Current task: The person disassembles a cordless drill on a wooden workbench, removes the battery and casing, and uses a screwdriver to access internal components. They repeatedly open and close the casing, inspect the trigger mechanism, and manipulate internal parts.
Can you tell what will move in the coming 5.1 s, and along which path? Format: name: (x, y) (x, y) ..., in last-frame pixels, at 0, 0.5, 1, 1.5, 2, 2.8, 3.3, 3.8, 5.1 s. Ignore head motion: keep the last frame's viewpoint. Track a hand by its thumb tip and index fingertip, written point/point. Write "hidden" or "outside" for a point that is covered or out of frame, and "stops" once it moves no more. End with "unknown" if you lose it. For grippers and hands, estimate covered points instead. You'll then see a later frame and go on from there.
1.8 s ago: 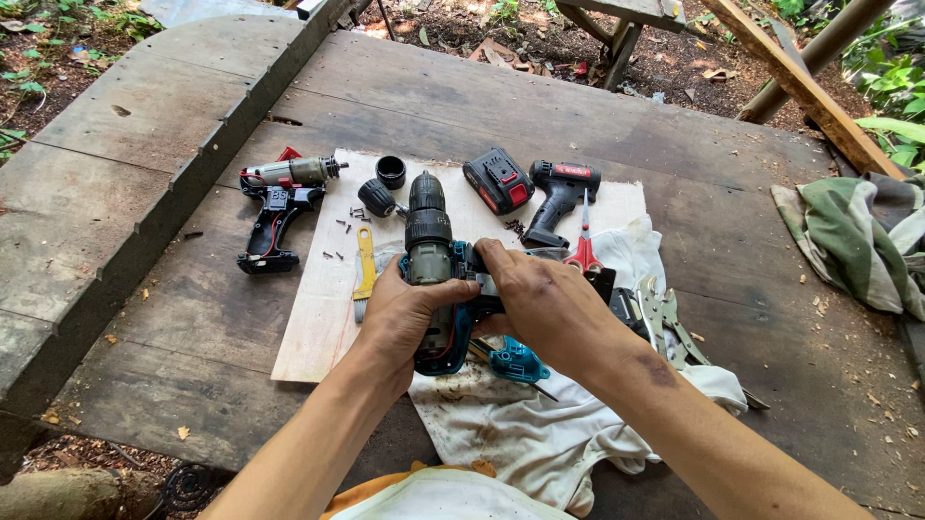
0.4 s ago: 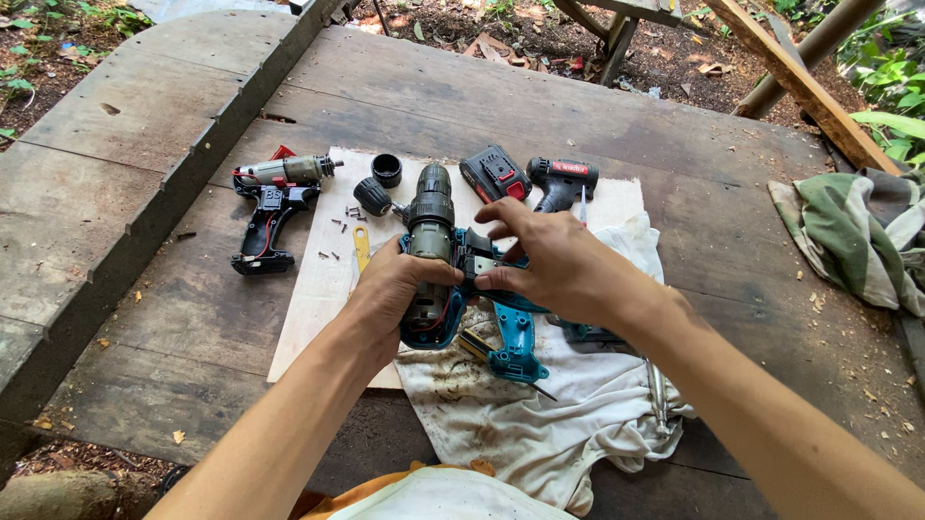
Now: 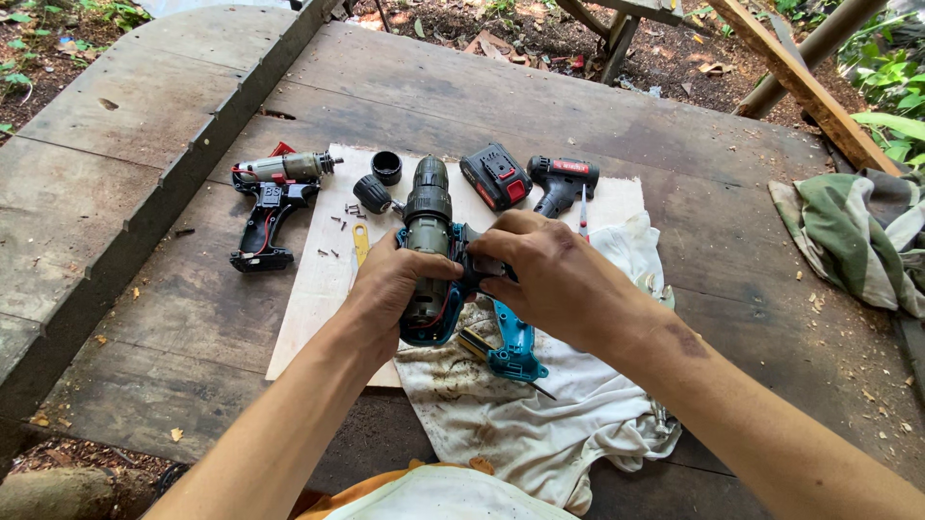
teal cordless drill body: (429, 260) (430, 259) (424, 263) (428, 267) (429, 270) (421, 282) (399, 294) (361, 305) (422, 334)
teal drill casing half: (513, 335) (513, 335) (513, 335) (513, 335) (513, 335) (513, 335) (504, 278) (504, 284) (438, 279)
left hand: (457, 272)/(443, 242) (458, 274)/(442, 250) (469, 273)/(442, 258) (471, 279)/(438, 253) (469, 286)/(441, 258) (455, 306)/(430, 267) (426, 310)/(407, 279) (365, 305)/(371, 288) (374, 224)/(450, 242)
right hand: (481, 287)/(469, 251) (483, 288)/(467, 253) (474, 295)/(465, 237) (477, 312)/(472, 244) (474, 308)/(465, 253) (505, 231)/(496, 229) (534, 266)/(547, 271) (511, 288)/(518, 300) (509, 291)/(505, 230)

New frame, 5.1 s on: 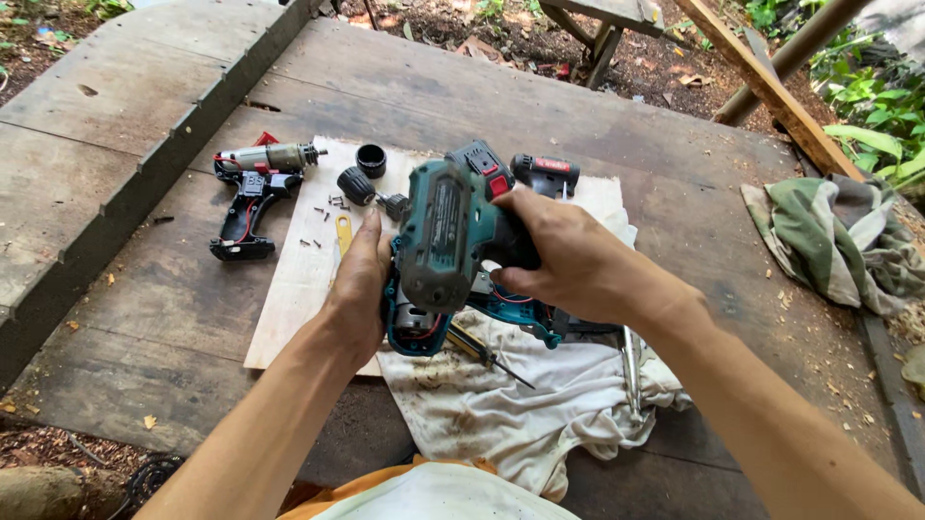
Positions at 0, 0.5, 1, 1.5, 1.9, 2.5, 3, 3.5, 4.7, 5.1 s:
teal cordless drill body: (418, 321) (431, 203) (431, 202) (421, 202) (412, 199) (414, 199) (425, 210) (461, 199) (412, 252) (422, 247)
teal drill casing half: (462, 238) (453, 268) (451, 273) (436, 275) (427, 270) (434, 270) (441, 280) (477, 271) (418, 263) (427, 259)
left hand: (373, 210)/(447, 232) (393, 200)/(458, 227) (450, 226)/(447, 227) (433, 227)/(440, 230) (428, 226)/(429, 231) (434, 231)/(432, 227) (442, 244)/(435, 238) (482, 228)/(482, 234) (383, 215)/(404, 220) (393, 199)/(418, 213)
right hand: (506, 279)/(502, 220) (494, 292)/(481, 225) (487, 295)/(480, 227) (479, 293)/(471, 220) (482, 285)/(480, 222) (480, 286)/(476, 218) (487, 305)/(480, 235) (501, 290)/(509, 220) (560, 232)/(540, 261) (581, 265)/(534, 292)

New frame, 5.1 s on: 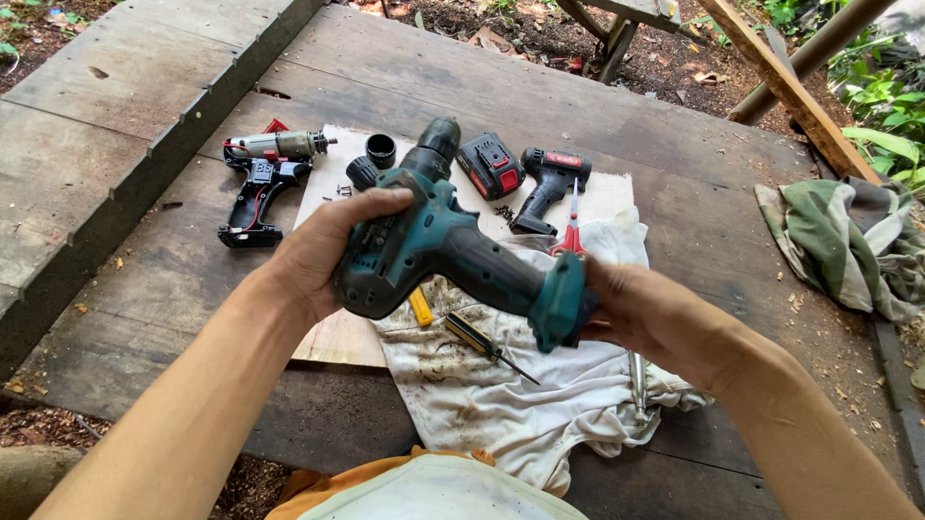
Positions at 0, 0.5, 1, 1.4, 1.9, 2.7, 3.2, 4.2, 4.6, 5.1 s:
teal cordless drill body: (431, 240) (397, 217) (398, 235) (401, 233) (403, 230) (401, 228) (398, 226) (383, 224) stops
teal drill casing half: (438, 251) (407, 220) (408, 235) (413, 235) (416, 233) (409, 228) (407, 224) (395, 220) stops
left hand: (403, 191)/(427, 205) (351, 165)/(390, 179) (343, 193)/(392, 205) (349, 192)/(393, 205) (357, 198)/(393, 205) (363, 207)/(398, 204) (355, 206)/(390, 197) (330, 207)/(372, 195) (335, 214)/(379, 203) (328, 210)/(368, 199)
right hand: (591, 259)/(543, 286) (567, 264)/(552, 230) (541, 289)/(536, 219) (547, 245)/(542, 224) (544, 234)/(538, 216) (536, 184)/(525, 166) (524, 201)/(517, 166) (519, 232)/(512, 148) (519, 180)/(510, 181) (524, 195)/(521, 172)

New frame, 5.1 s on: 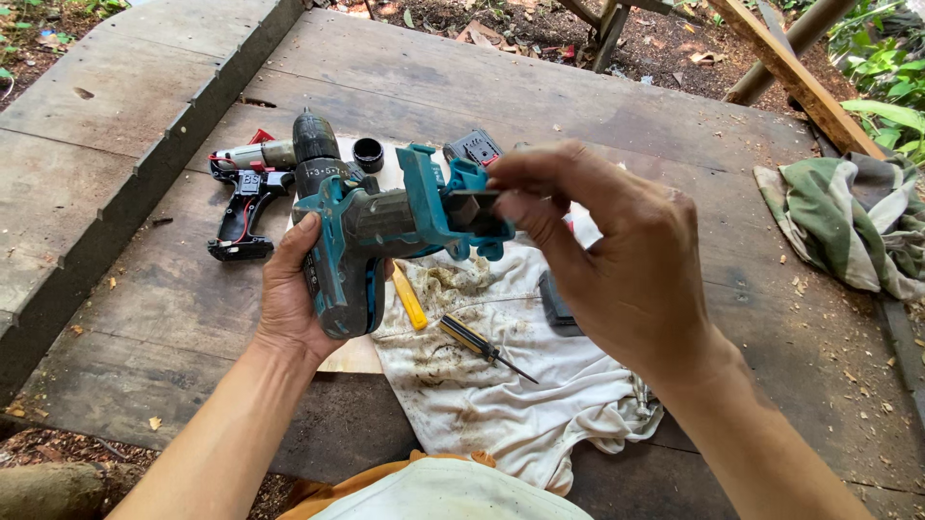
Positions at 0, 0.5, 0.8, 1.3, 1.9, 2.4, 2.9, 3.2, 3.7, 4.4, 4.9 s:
teal cordless drill body: (361, 234) (365, 240) (365, 245) (359, 242) (343, 231) (339, 233) (339, 231) (339, 232) (332, 233) (324, 234) (322, 233)
teal drill casing half: (373, 228) (380, 242) (379, 245) (374, 245) (364, 236) (363, 239) (363, 237) (363, 236) (356, 238) (350, 241) (347, 241)
left hand: (312, 217)/(354, 203) (314, 222)/(354, 207) (320, 227)/(357, 214) (310, 225)/(344, 211) (301, 230)/(331, 202) (295, 237)/(328, 206) (303, 238)/(331, 206) (308, 240)/(334, 206) (301, 240)/(327, 203) (292, 243)/(317, 211) (292, 241)/(316, 211)
right hand: (499, 195)/(495, 171) (500, 269)/(469, 223) (513, 256)/(472, 209) (507, 273)/(476, 237) (454, 275)/(484, 233) (457, 268)/(487, 221) (469, 258)/(484, 207) (473, 252)/(492, 207) (459, 248)/(483, 195) (453, 255)/(487, 219) (444, 278)/(488, 220)

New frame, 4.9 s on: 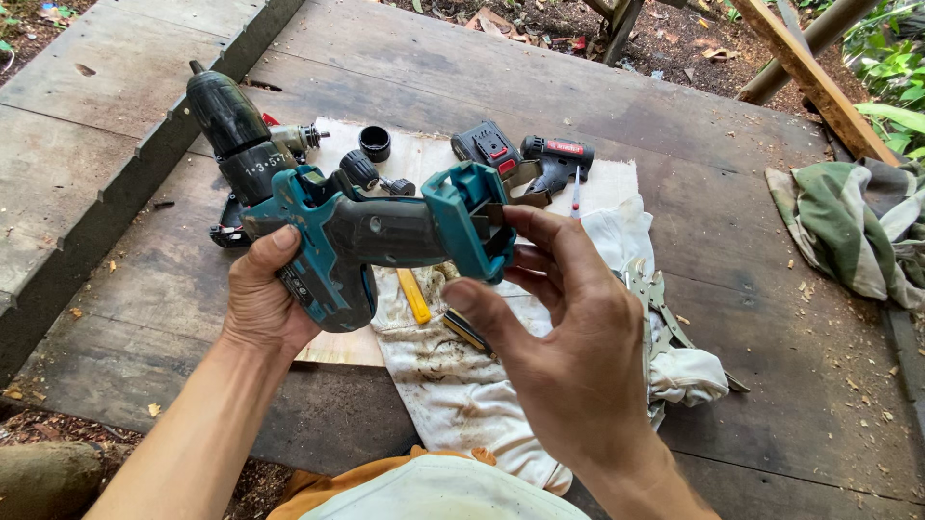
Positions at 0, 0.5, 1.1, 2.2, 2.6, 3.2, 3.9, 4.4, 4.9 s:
teal cordless drill body: (330, 228) (324, 233) (348, 244) (443, 276) (451, 277) (472, 274) (430, 289) (431, 295) (439, 314)
teal drill casing half: (354, 237) (350, 244) (374, 253) (448, 308) (456, 307) (474, 305) (446, 314) (448, 321) (454, 339)
left hand: (297, 235)/(321, 205) (286, 242)/(315, 203) (314, 245)/(335, 203) (470, 267)/(460, 267) (471, 259)/(465, 266) (494, 253)/(478, 262) (429, 253)/(434, 253) (453, 275)/(449, 260) (459, 291)/(455, 276)
right hand: (456, 279)/(501, 219) (457, 279)/(497, 231) (488, 292)/(513, 240) (486, 326)/(486, 248) (495, 323)/(497, 252) (510, 305)/(506, 246) (459, 274)/(462, 277) (465, 281)/(458, 277) (465, 274)/(457, 270)

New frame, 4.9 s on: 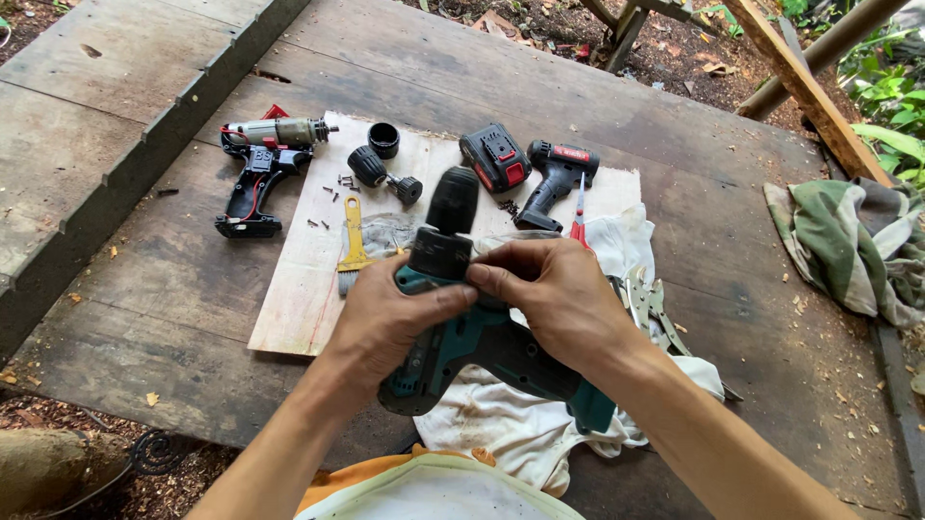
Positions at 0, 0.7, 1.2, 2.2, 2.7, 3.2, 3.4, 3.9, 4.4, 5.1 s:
teal cordless drill body: (448, 315) (410, 278) (421, 296) (442, 227) (436, 237) (433, 244) (430, 240) (431, 231) (431, 240) (395, 220)
teal drill casing half: (462, 341) (420, 290) (428, 307) (444, 245) (440, 251) (444, 252) (441, 248) (445, 238) (446, 250) (512, 224)
left hand: (471, 293)/(466, 278) (370, 209)/(417, 232) (386, 242)/(434, 255) (391, 192)/(458, 200) (390, 215)/(445, 215) (397, 230)/(431, 214) (390, 243)/(420, 217) (398, 254)/(433, 206) (393, 264)/(428, 210) (359, 204)/(401, 251)
right hand: (477, 276)/(468, 272) (449, 320)/(461, 248) (464, 326)/(468, 265) (418, 317)/(452, 195) (418, 326)/(452, 208) (432, 345)/(432, 201) (419, 330)/(425, 189) (432, 314)/(431, 184) (430, 317)/(433, 196) (387, 262)/(425, 216)

